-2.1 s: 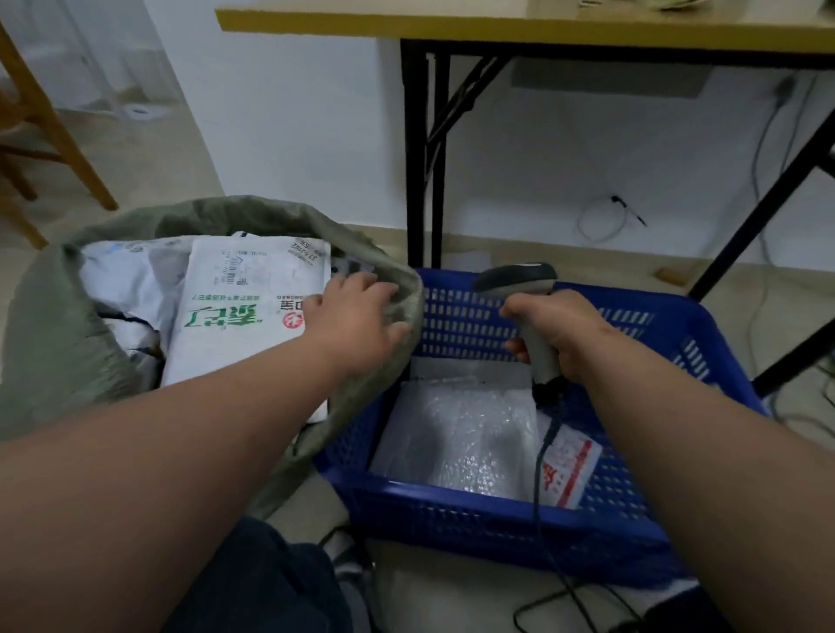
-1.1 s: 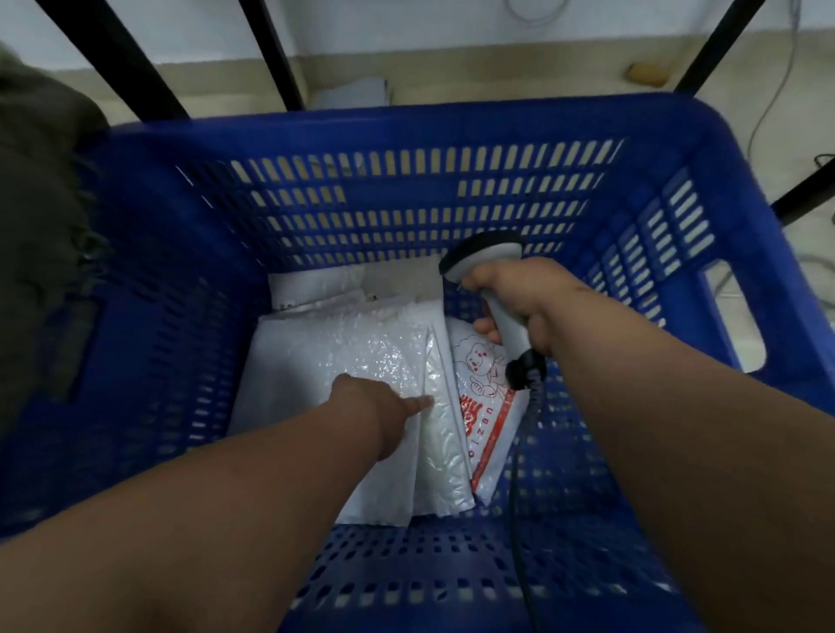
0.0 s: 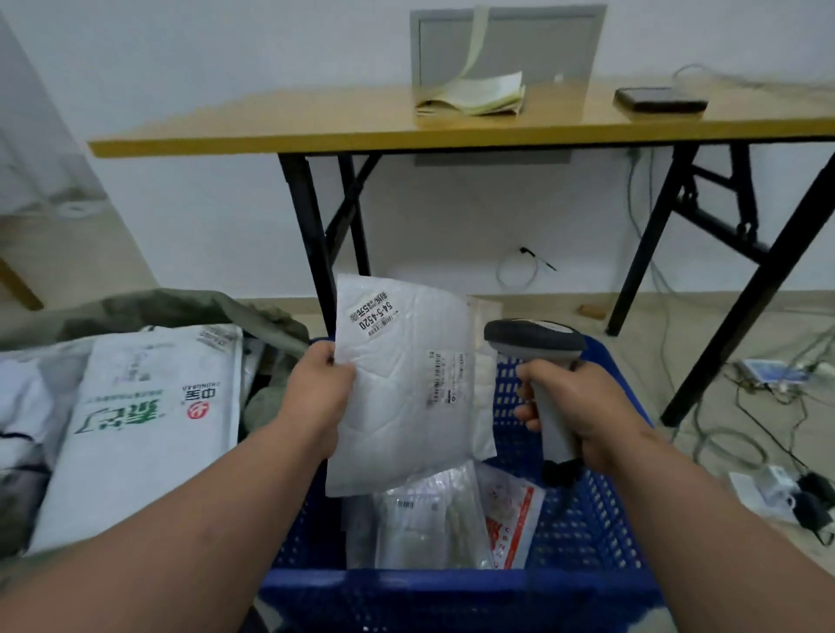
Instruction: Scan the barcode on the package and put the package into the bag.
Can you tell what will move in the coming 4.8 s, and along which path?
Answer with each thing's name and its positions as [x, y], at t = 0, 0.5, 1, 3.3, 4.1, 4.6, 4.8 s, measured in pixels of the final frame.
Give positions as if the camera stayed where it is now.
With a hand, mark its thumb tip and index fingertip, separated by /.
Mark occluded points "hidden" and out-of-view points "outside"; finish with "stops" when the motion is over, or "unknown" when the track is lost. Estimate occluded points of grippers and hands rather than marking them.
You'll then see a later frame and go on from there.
gray handheld barcode scanner: [545, 378] [521, 377] [455, 395] [310, 380] [473, 394] [489, 419] [491, 424]
large white bubble mailer with corner sticker: [407, 385] [382, 362] [364, 372] [199, 376] [152, 384] stops
left hand: [347, 368]/[359, 354] [310, 354]/[315, 340] [282, 357]/[290, 340] [56, 439]/[66, 438] [386, 408]/[385, 408] [410, 527]/[410, 504] [402, 542]/[413, 522]
right hand: [518, 374]/[518, 384] [494, 380]/[497, 389] [456, 434]/[462, 422] [306, 411]/[313, 412] [450, 389]/[457, 395] [468, 414]/[476, 420] [470, 422]/[478, 429]

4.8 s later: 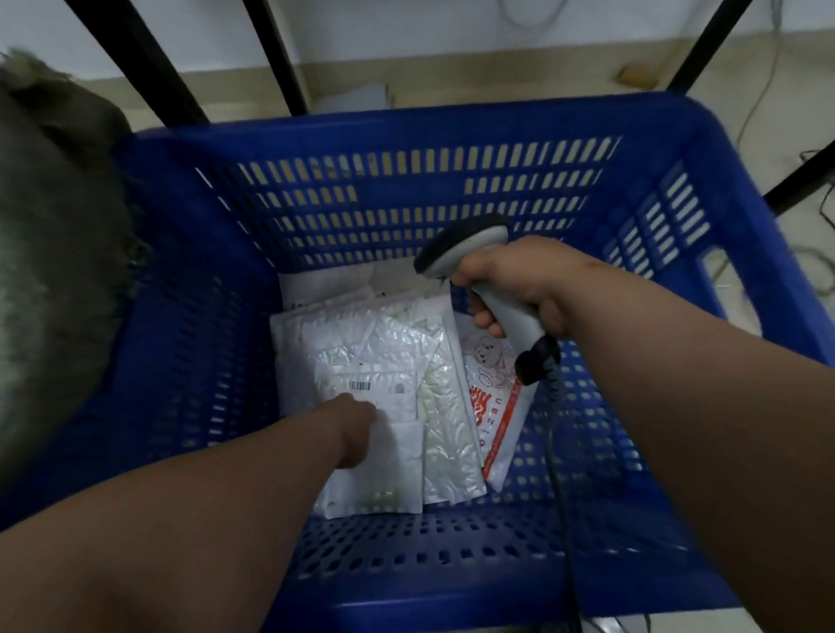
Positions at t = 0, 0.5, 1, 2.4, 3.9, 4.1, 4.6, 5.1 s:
gray handheld barcode scanner: [488, 282] [519, 274] [765, 199] hidden hidden hidden outside outside
small white packet with blue-marked label: [376, 470] [378, 446] [303, 259] outside outside outside outside outside
left hand: [355, 440]/[373, 405] [356, 407]/[368, 408] [205, 216]/[229, 236] outside outside outside outside outside
right hand: [450, 281]/[464, 291] [477, 270]/[493, 274] [659, 174]/[652, 205] unknown

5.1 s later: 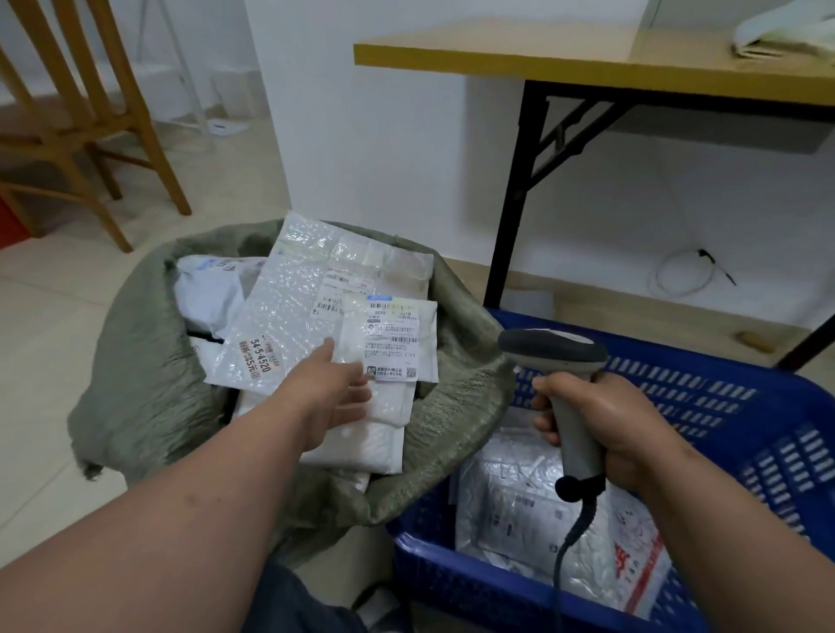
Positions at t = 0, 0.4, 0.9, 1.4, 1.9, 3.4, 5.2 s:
gray handheld barcode scanner: [565, 394] [616, 398] [710, 428] [682, 445] [675, 455] outside [564, 393]
small square white packet: [526, 525] [526, 525] [526, 525] [526, 525] [562, 544] [650, 415] [304, 309]
left hand: [360, 368]/[328, 341] [396, 334]/[381, 306] [611, 445]/[601, 428] [534, 507]/[510, 478] [538, 535]/[532, 537] [598, 361]/[601, 377] [292, 361]/[281, 344]
right hand: [531, 385]/[532, 394] [581, 387]/[582, 394] [674, 408]/[676, 415] [652, 431]/[660, 442] [651, 444]/[656, 454] [829, 451]/[827, 469] [530, 386]/[532, 394]

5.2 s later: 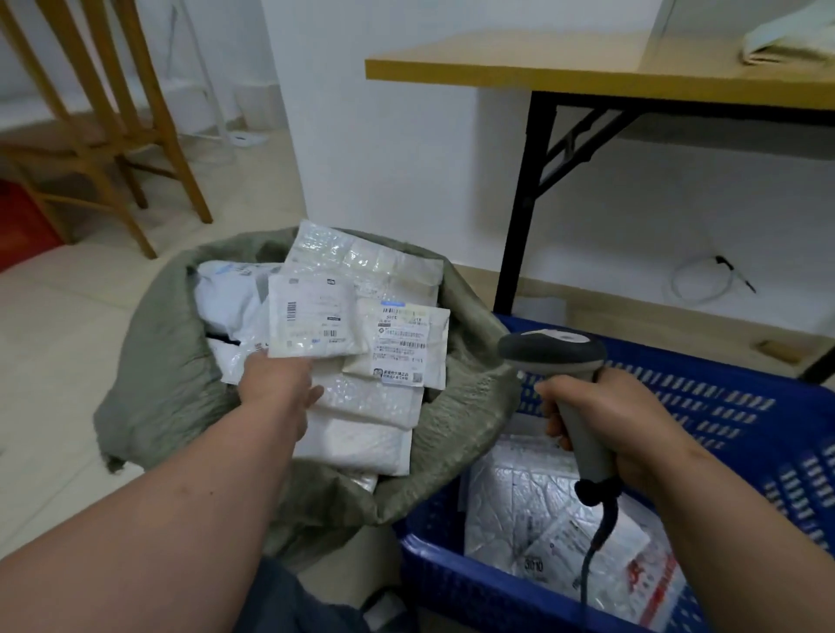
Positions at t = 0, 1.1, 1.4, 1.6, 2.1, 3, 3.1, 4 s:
gray handheld barcode scanner: [569, 397] [568, 329] [616, 357] [666, 387] [756, 451] [720, 477] [724, 478] outside
small square white packet: [317, 313] [322, 336] stops
narrow white packet marked 3010: [583, 548] [583, 548] [583, 548] [583, 548] [583, 548] [585, 575] [585, 568] [616, 368]
green woven sack: [307, 385] [323, 377] [309, 364] stops
left hand: [304, 362]/[294, 346] [415, 411]/[399, 376] [437, 364]/[426, 350] [485, 341]/[476, 326] [664, 456]/[648, 433] [579, 549]/[584, 542] [583, 540]/[589, 536] [622, 351]/[628, 359]
right hand: [536, 389]/[537, 398] [538, 316]/[536, 311] [583, 343]/[584, 346] [628, 369]/[633, 372] [714, 425]/[727, 428] [690, 457]/[692, 464] [695, 457]/[698, 464] outside

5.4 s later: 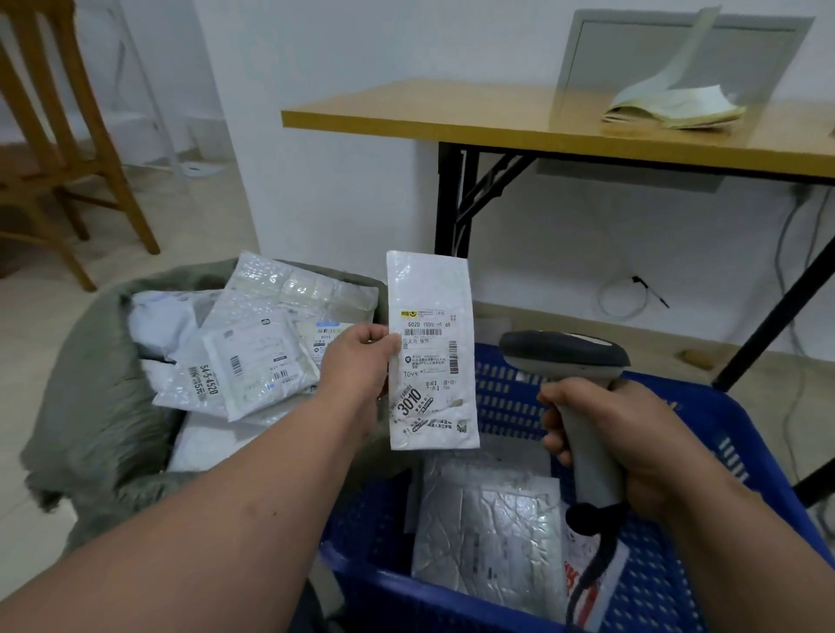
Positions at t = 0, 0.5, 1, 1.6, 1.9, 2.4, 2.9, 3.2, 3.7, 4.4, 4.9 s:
gray handheld barcode scanner: [575, 407] [480, 403] [551, 404] [644, 443] [628, 453] [632, 461] [728, 429] [749, 443] [689, 430] [660, 422] [631, 409]
narrow white packet marked 3010: [432, 350] [268, 337] [246, 331] stops
wrinkled white padded mailer: [489, 538] [489, 538] [489, 538] [489, 538] [489, 538] [510, 560] [592, 432] [607, 399] [564, 385] [545, 383] [527, 377]
left hand: [393, 336]/[398, 340] [278, 353]/[274, 353] [351, 314]/[341, 298] [549, 470]/[536, 459] [500, 506]/[496, 478] [500, 501]/[502, 502] [540, 390]/[549, 392] [517, 357]/[529, 350] [484, 357]/[495, 342] [463, 349]/[474, 334] [449, 348]/[459, 330]
right hand: [538, 392]/[537, 401] [445, 391]/[448, 401] [515, 387]/[520, 404] [612, 420]/[618, 430] [603, 437]/[610, 445] [607, 446]/[614, 456] [696, 410]/[694, 418] [707, 422]/[700, 423] [646, 417]/[642, 418] [618, 406]/[615, 407] [592, 396]/[590, 393]

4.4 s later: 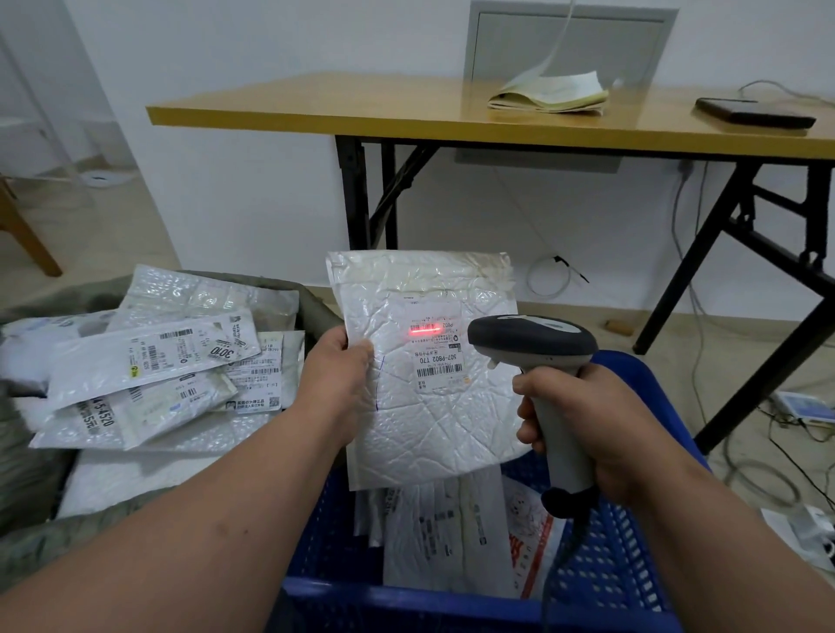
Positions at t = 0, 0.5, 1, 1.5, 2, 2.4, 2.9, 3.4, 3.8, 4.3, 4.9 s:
gray handheld barcode scanner: [548, 392] [523, 383] [507, 381] [485, 378] [380, 372] [362, 369] [288, 286] [274, 312] [242, 309] [263, 295] [293, 319]
wrinkled white padded mailer: [428, 368] [403, 365] [378, 363] [284, 348] [45, 348] outside [28, 349] outside stops
green woven sack: [157, 418] [157, 418] [157, 418] [157, 418] [157, 418] [111, 429] [54, 425] [107, 458] [102, 462] [57, 463] [45, 490]
left hand: [371, 344]/[379, 327] [357, 344]/[365, 325] [342, 345]/[351, 326] [277, 338]/[286, 321] [59, 352]/outside [242, 386]/[225, 326] [201, 431]/[221, 382] [42, 415]/outside outside outside outside
right hand: [510, 381]/[510, 382] [488, 375]/[488, 372] [473, 374]/[473, 375] [451, 369]/[453, 372] [349, 367]/[357, 374] [339, 368]/[348, 371] [261, 282]/[268, 282] [240, 309]/[257, 308] [210, 307]/[223, 309] [219, 285]/[257, 292] [241, 309]/[291, 317]

